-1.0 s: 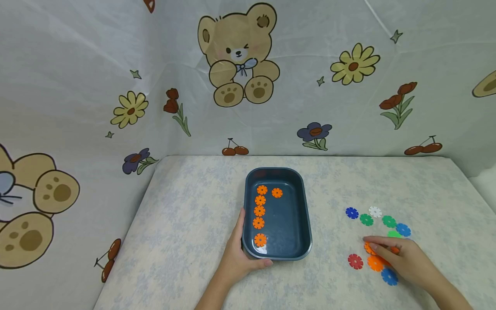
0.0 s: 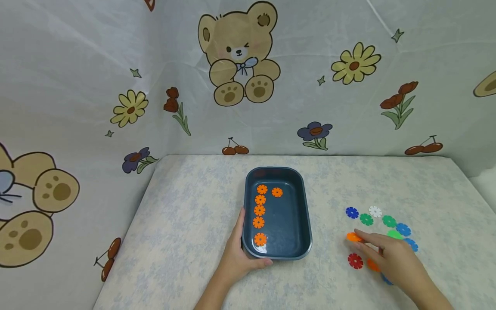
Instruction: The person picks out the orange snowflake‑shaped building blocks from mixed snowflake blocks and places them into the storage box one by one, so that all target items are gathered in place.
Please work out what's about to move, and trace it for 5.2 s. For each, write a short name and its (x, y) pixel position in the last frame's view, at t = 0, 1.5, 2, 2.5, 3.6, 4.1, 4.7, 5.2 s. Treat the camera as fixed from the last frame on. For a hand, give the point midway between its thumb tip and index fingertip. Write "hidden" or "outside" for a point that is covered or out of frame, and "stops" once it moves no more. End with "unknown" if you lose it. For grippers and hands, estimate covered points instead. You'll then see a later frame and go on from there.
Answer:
orange snowflake block: (354, 238) (273, 209) (274, 205) stops
orange snowflake block: (398, 250) (398, 250) (398, 250) (398, 250) (400, 250) (394, 248) (388, 248) (383, 247)
right hand: (358, 241) (278, 215) (277, 210) (325, 214) (402, 256) (395, 254) (389, 251) (386, 254)

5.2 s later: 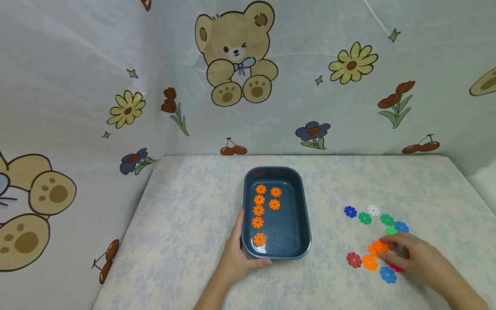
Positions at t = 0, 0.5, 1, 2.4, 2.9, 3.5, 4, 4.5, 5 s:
orange snowflake block: (381, 246) (357, 232) (301, 219) (273, 212) stops
right hand: (385, 252) (361, 239) (305, 224) (278, 219) (278, 217) (344, 225) (376, 259) stops

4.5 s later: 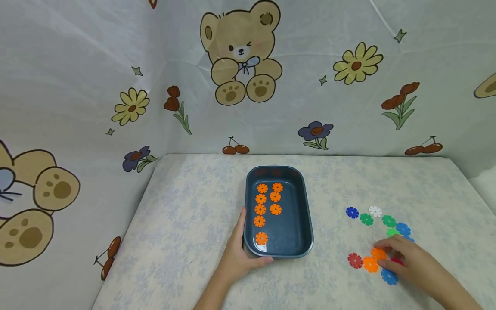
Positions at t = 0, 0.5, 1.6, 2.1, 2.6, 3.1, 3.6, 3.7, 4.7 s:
orange snowflake block: (379, 254) (380, 255) (305, 228) (285, 222) (279, 221) stops
right hand: (380, 260) (381, 261) (306, 232) (287, 227) (281, 224) (281, 224) (282, 223) (281, 222) (362, 257)

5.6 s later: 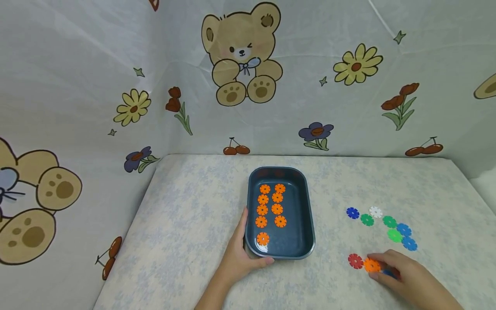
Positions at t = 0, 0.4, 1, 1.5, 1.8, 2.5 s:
orange snowflake block: (373, 265) (369, 256) (312, 233) (285, 230) (283, 234) (282, 239)
right hand: (372, 271) (369, 263) (315, 237) (288, 235) (285, 239) (288, 248)

